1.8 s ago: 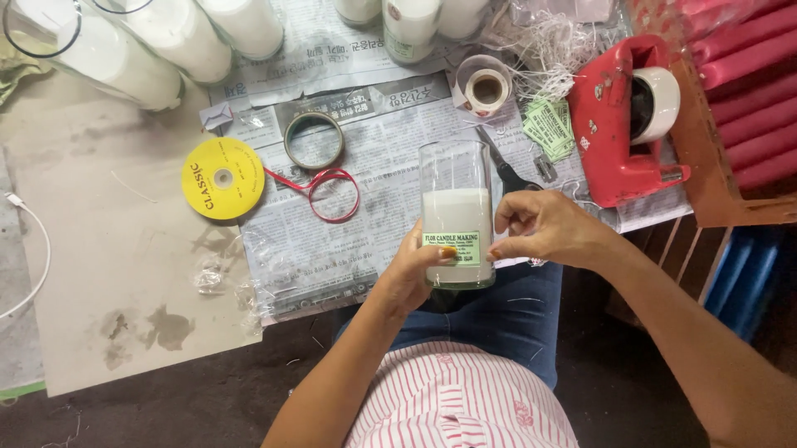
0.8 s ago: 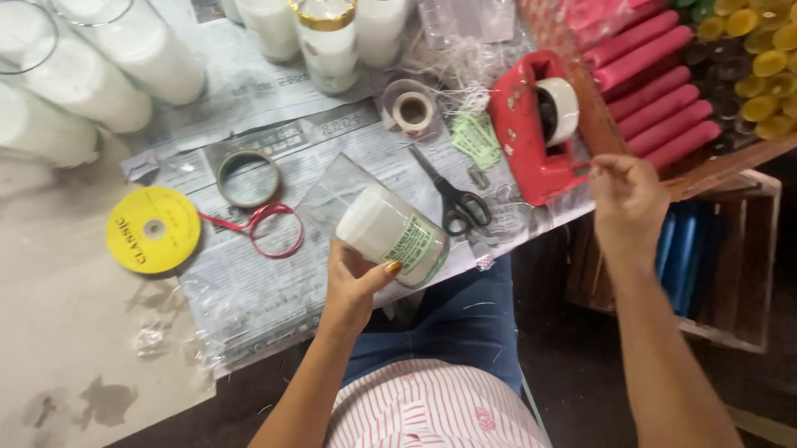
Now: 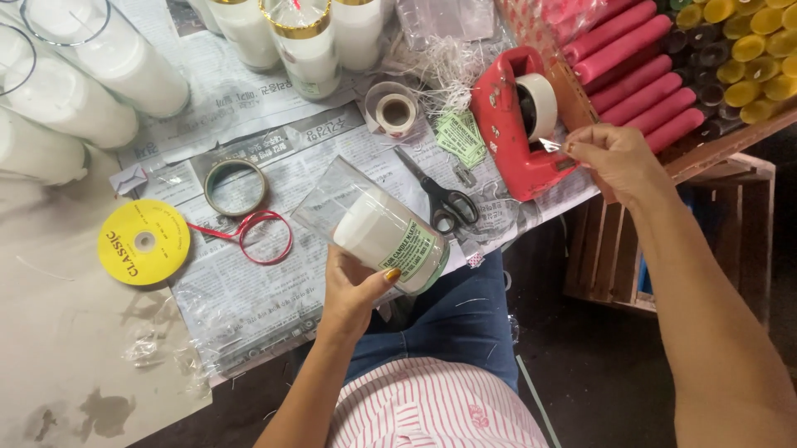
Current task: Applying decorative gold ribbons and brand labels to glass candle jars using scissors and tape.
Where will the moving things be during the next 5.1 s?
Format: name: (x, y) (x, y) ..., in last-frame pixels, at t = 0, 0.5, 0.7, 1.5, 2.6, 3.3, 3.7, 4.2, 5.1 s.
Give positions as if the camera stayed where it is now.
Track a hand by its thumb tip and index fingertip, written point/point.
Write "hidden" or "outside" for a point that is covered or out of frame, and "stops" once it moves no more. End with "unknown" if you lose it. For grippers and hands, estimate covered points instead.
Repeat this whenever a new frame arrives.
glass candle jar with green label: (374, 228) (379, 226) (381, 222) (362, 228) (341, 224) (372, 212) stops
white roll of stickers: (395, 112) (395, 112) (395, 112) (395, 112) (395, 112) (395, 112) (373, 93) (393, 106) (393, 109)
piece of clear tape: (552, 147) (565, 188) (529, 218) (424, 262) (391, 269) hidden hidden hidden hidden
left hand: (392, 272)/(362, 215) (399, 268)/(366, 214) (410, 266)/(371, 213) (407, 261)/(321, 205) (386, 251)/(333, 213) (372, 253)/(347, 180) (326, 182)/(330, 151) (375, 115)/(378, 112) (371, 110)/(371, 109)
right hand: (566, 149)/(565, 148) (573, 180)/(571, 179) (545, 204)/(544, 204) (437, 245)/(439, 268) (383, 275)/(400, 274) (420, 149)/(420, 147) (363, 107)/(366, 101) (385, 101)/(387, 85) (393, 85)/(395, 84)

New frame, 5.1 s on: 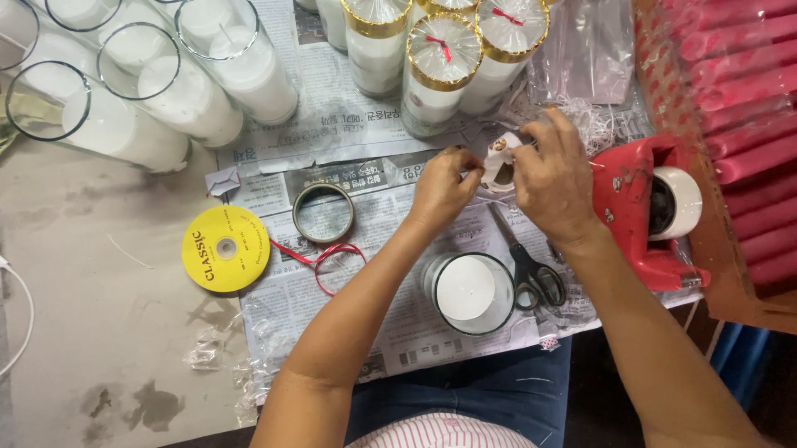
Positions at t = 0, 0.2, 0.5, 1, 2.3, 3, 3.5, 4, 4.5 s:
glass candle jar with green label: (467, 291) (467, 291) (467, 291) (467, 291) (469, 315) (464, 326) (468, 331) (477, 307) (468, 277)
small round sticker: (499, 146) (501, 162) (504, 194) (512, 285) (512, 320) (484, 322) (485, 321) hidden hidden
left hand: (483, 170)/(481, 167) (465, 165)/(465, 159) (490, 182)/(495, 172) (503, 294)/(506, 291) (445, 273)/(480, 262) (438, 287)/(473, 272) (441, 291)/(478, 269) (465, 313)/(501, 254) (365, 249)/(376, 230)
right hand: (518, 154)/(520, 153) (536, 155)/(536, 155) (538, 174)/(533, 176) (541, 298)/(536, 282) (532, 324)/(531, 322) (494, 323)/(496, 322) (482, 324)/(499, 322) (474, 334)/(515, 260) (455, 316)/(507, 251)

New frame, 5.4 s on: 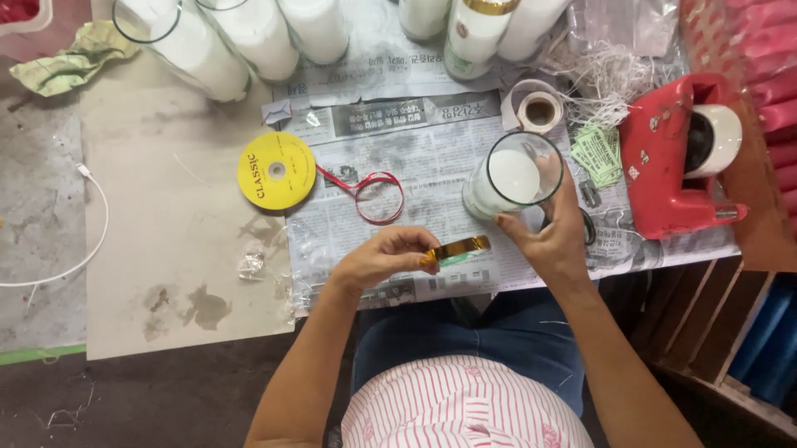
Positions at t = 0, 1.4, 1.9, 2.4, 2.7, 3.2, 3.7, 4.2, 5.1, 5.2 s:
gold tape roll: (456, 251) (480, 281) (502, 280) (496, 263) (493, 262) (489, 277) (408, 205) (407, 172) (415, 169) (416, 169)
left hand: (430, 261)/(441, 253) (458, 285)/(469, 278) (481, 294)/(494, 293) (494, 293)/(505, 282) (492, 293)/(502, 280) (499, 299)/(507, 286) (450, 236)/(424, 244) (438, 204)/(421, 206) (447, 201)/(430, 201) (448, 200)/(431, 201)
right hand: (493, 219)/(555, 154) (508, 279)/(495, 273) (535, 247)/(516, 251) (537, 262)/(529, 260) (535, 256)/(530, 258) (526, 274)/(526, 272) (570, 219)/(577, 227) (570, 215)/(577, 221) (574, 211)/(583, 218) (575, 211)/(583, 216)

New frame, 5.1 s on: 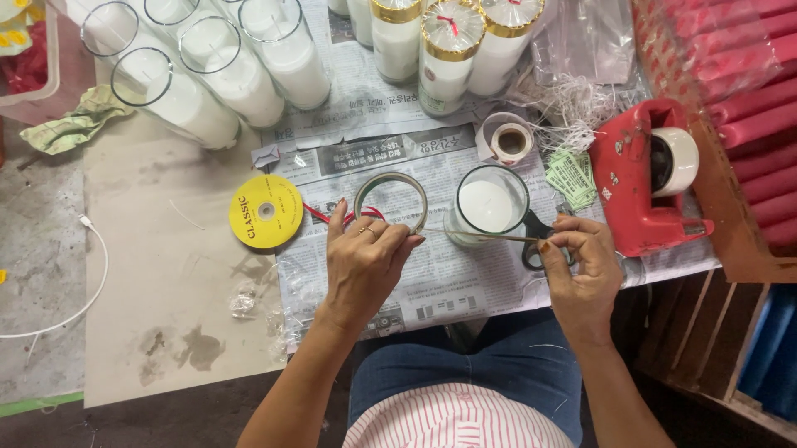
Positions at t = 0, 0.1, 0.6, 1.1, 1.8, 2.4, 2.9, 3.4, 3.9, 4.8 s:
gold tape roll: (390, 207) (391, 206) (392, 202) (394, 201) (395, 207) (392, 206) (391, 187) (420, 169) (417, 201) (407, 194)
left hand: (421, 235)/(405, 235) (421, 234)/(406, 235) (422, 232)/(407, 233) (424, 233)/(409, 232) (424, 237)/(412, 235) (423, 236)/(409, 234) (419, 214)/(405, 215) (444, 201)/(429, 202) (457, 225)/(436, 231) (435, 219)/(412, 222)
right hand: (543, 238)/(551, 244) (543, 238)/(551, 243) (543, 221)/(551, 225) (535, 209)/(546, 209) (531, 242)/(531, 214) (519, 240)/(529, 200) (459, 236)/(518, 169) (470, 255)/(505, 175) (502, 258)/(505, 173) (447, 243)/(515, 190)

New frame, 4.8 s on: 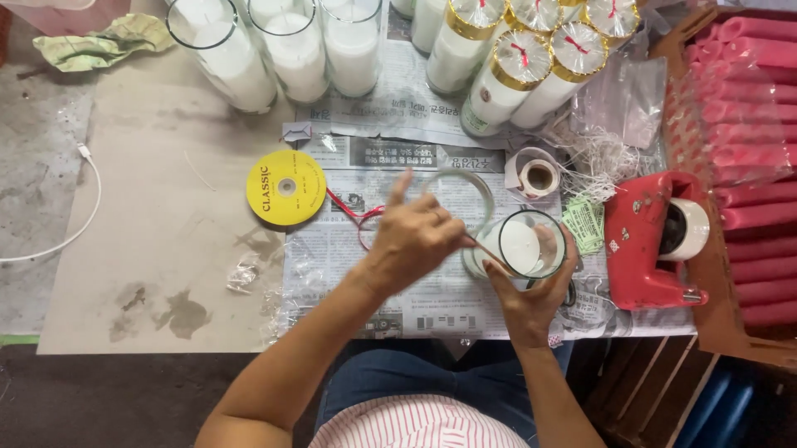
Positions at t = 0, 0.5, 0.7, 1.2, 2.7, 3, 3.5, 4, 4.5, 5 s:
glass candle jar with green label: (518, 246) (517, 251) (520, 252) (516, 258) (515, 259) (523, 264) (523, 257) (505, 225) (507, 219) (511, 222)
gold tape roll: (456, 205) (483, 178) (486, 192) (454, 226) (478, 180) (494, 198) (461, 219) (449, 257) (464, 271) (450, 251)
left hand: (479, 236)/(454, 234) (496, 218)/(472, 210) (500, 230)/(476, 223) (488, 259)/(462, 259) (493, 218)/(471, 208) (505, 234)/(486, 222) (496, 255)/(468, 252) (489, 289)/(463, 296) (503, 302)/(482, 303) (488, 283)/(469, 283)
right hand: (477, 261)/(557, 226) (489, 274)/(557, 220) (503, 288)/(554, 216) (512, 309)/(531, 209) (480, 282)/(552, 232) (510, 304)/(552, 225) (522, 302)/(536, 211) (472, 240)/(541, 193) (473, 228)/(543, 191) (476, 229)/(546, 194)

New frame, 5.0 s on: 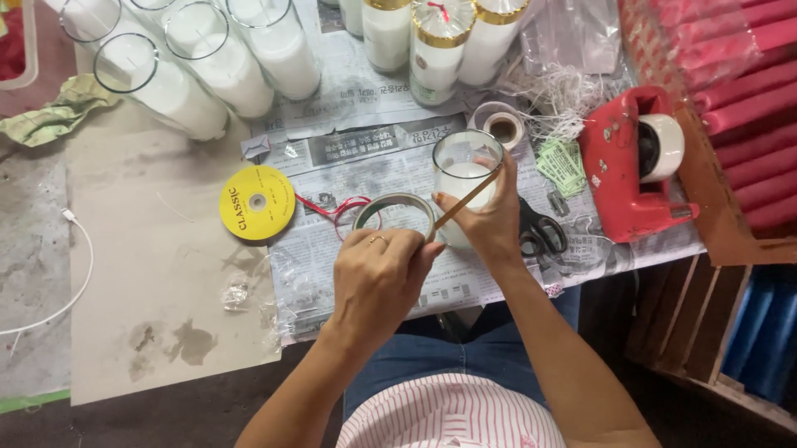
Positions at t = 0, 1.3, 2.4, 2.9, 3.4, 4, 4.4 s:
glass candle jar with green label: (468, 182) (479, 198) (493, 194) (493, 189) (487, 203) (494, 204) (496, 206)
gold tape roll: (395, 224) (410, 160) (413, 184) (418, 192) (410, 138) (439, 151) (425, 187)
left hand: (439, 246)/(423, 250) (440, 183)/(417, 188) (458, 208)/(431, 217) (465, 210)/(440, 220) (436, 174)/(411, 174) (464, 188)/(441, 184) (467, 212)/(442, 222)
right hand: (434, 196)/(494, 144) (460, 223)/(494, 159) (489, 237)/(505, 163) (447, 210)/(531, 169) (457, 228)/(521, 171) (497, 247)/(507, 161) (489, 256)/(531, 163)

